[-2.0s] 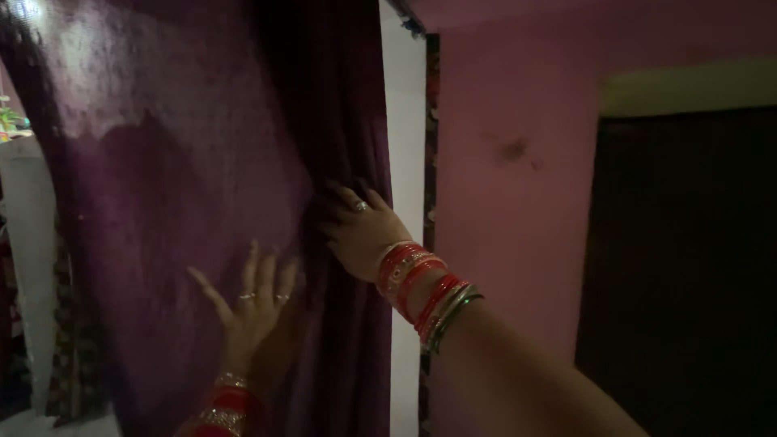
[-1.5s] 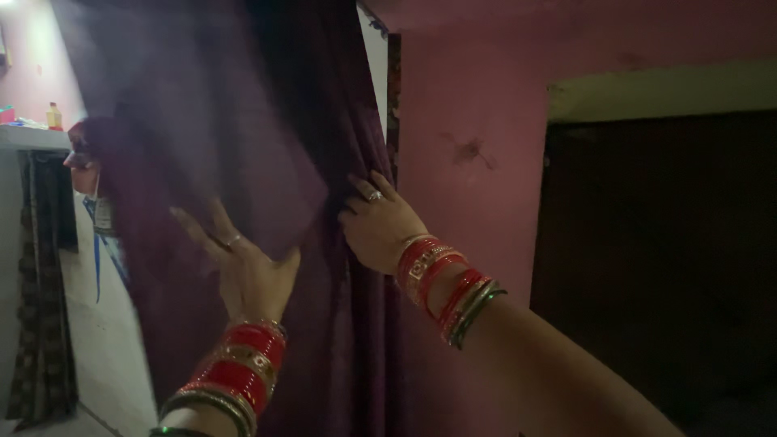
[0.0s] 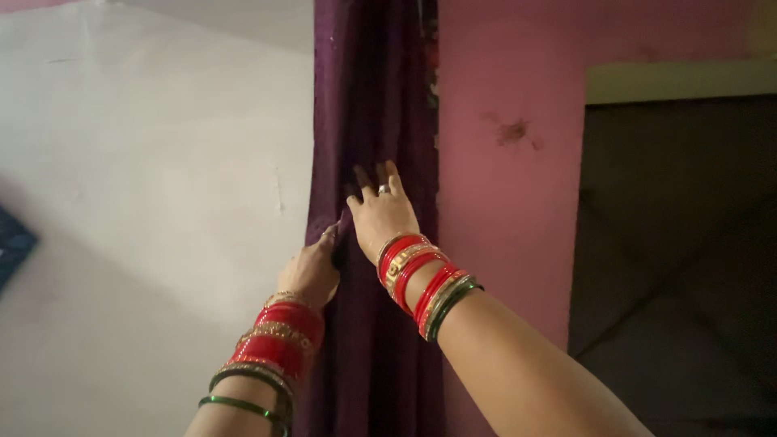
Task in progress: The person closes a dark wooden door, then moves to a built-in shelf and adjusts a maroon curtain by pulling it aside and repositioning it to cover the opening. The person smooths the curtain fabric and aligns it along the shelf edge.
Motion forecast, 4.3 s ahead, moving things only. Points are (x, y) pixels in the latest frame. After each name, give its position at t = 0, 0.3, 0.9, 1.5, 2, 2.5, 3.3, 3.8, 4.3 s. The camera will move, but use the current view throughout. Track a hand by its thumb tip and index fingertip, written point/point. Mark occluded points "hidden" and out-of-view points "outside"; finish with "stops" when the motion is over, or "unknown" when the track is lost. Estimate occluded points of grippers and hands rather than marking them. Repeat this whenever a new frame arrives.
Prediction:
purple curtain: (370, 218) (342, 211) (352, 216) (353, 209) hidden hidden hidden hidden hidden
left hand: (320, 270)/(333, 221) (310, 275)/(310, 275) (204, 288)/(192, 271) (62, 303)/(68, 246) outside outside outside outside unknown
right hand: (365, 220)/(356, 199) (302, 259)/(317, 228) (191, 264)/(209, 256) (107, 265)/(104, 248) outside outside outside outside outside

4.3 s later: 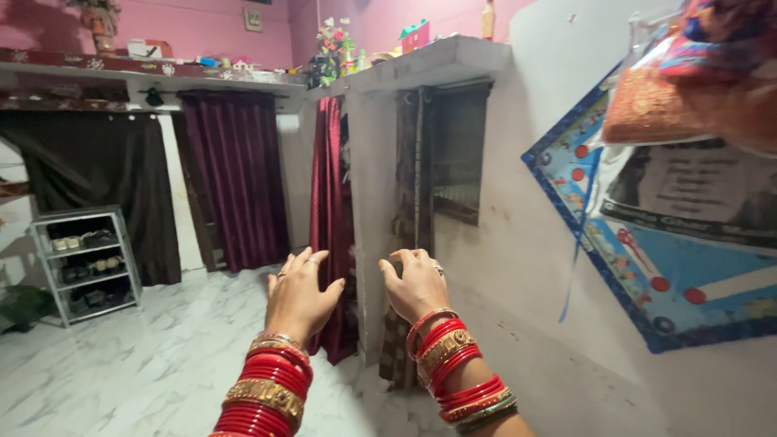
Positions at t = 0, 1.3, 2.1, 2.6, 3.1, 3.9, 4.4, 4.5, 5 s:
left hand: (341, 282)/(322, 253) (235, 203)/(229, 194) (209, 188)/(205, 182) (235, 172)/(230, 166) (243, 165)/(241, 160) (255, 155)/(256, 151) (272, 143)/(272, 138) (276, 142)/(277, 137) (292, 138)/(294, 134)
right hand: (383, 263)/(395, 257) (260, 200)/(277, 196) (228, 185)/(245, 183) (246, 175)/(258, 173) (247, 167)/(257, 163) (261, 158)/(270, 153) (282, 151)/(289, 144) (286, 151)/(293, 143) (300, 144)/(306, 137)

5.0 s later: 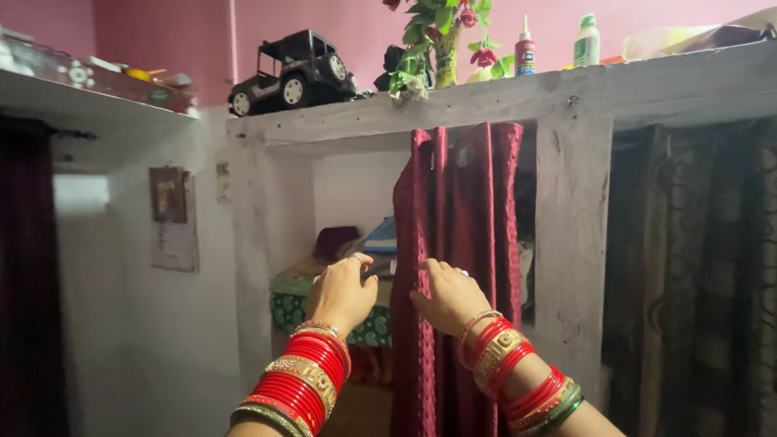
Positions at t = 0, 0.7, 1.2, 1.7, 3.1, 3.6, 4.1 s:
maroon eyelet curtain: (461, 267) (449, 248) (448, 240) (403, 228) (371, 238) (382, 239) (339, 221)
left hand: (373, 277)/(367, 261) (368, 239)/(363, 224) (362, 238)/(381, 209) (308, 231)/(316, 205) (298, 218)/(295, 197) (321, 217)/(324, 206) (330, 221)/(326, 194)
right hand: (414, 296)/(425, 267) (374, 264)/(380, 232) (401, 243)/(398, 209) (417, 222)/(444, 175) (355, 215)/(369, 189) (384, 232)/(413, 199) (336, 212)/(339, 203)

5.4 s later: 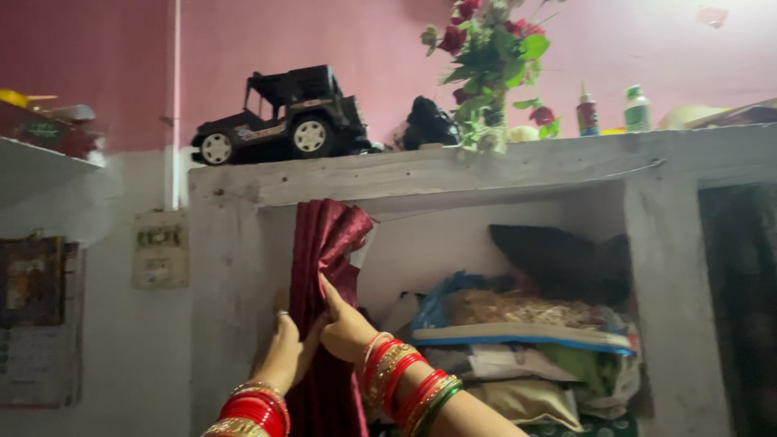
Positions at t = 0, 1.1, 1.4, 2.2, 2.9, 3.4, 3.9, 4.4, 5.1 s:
maroon eyelet curtain: (328, 316) (215, 287) (242, 307) (230, 347) (256, 402) (250, 436) outside outside outside
left hand: (322, 325)/(285, 303) (181, 289)/(186, 252) (222, 322)/(229, 273) (219, 383)/(213, 342) outside/(270, 431) outside outside outside outside
right hand: (328, 336)/(318, 276) (188, 361)/(192, 302) (247, 365)/(239, 311) (259, 418)/(247, 363) outside outside outside outside outside

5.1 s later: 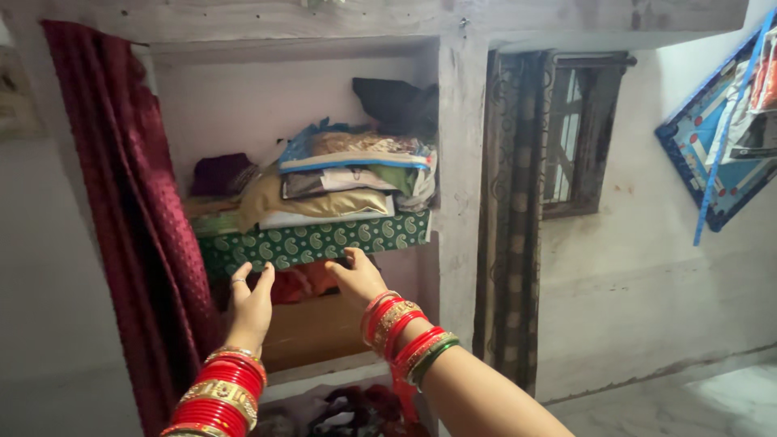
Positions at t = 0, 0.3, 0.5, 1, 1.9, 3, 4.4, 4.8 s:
maroon eyelet curtain: (146, 237) (146, 237) (146, 237) (120, 198) (120, 174) (107, 181) (61, 132) (91, 139)
left hand: (269, 267)/(249, 263) (236, 256)/(254, 262) (233, 246)/(241, 256) (195, 218)/(209, 238) (169, 228)/(169, 236) (108, 192)/(75, 184) (59, 146)/(56, 140) (73, 142)/(71, 145)
right hand: (328, 265)/(347, 247) (347, 236)/(343, 247) (333, 236)/(330, 247) (281, 211)/(283, 228) (225, 221)/(238, 230) (162, 212)/(182, 208) (62, 136)/(105, 125) (131, 154)/(146, 156)

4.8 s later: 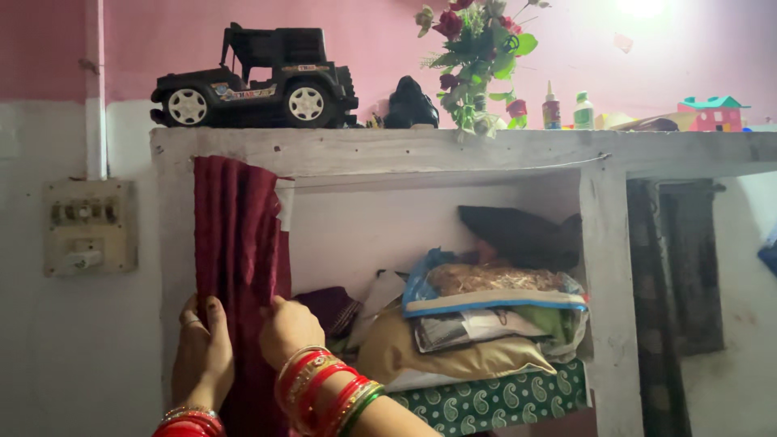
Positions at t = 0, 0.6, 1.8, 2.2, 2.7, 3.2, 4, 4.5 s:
maroon eyelet curtain: (243, 297) (303, 282) (412, 273) (411, 281) (401, 274) (388, 266) (413, 280) (446, 279)
left hand: (210, 299)/(193, 299) (277, 293)/(235, 290) (495, 284)/(459, 255) (468, 289)/(444, 256) (427, 281)/(406, 232) (415, 282)/(398, 249) (430, 288)/(420, 247) (477, 275)/(450, 230)
right hand: (263, 308)/(274, 307) (346, 269)/(362, 287) (536, 262)/(548, 255) (509, 263)/(509, 224) (482, 266)/(479, 218) (498, 255)/(485, 217) (512, 248)/(494, 221) (541, 241)/(526, 217)

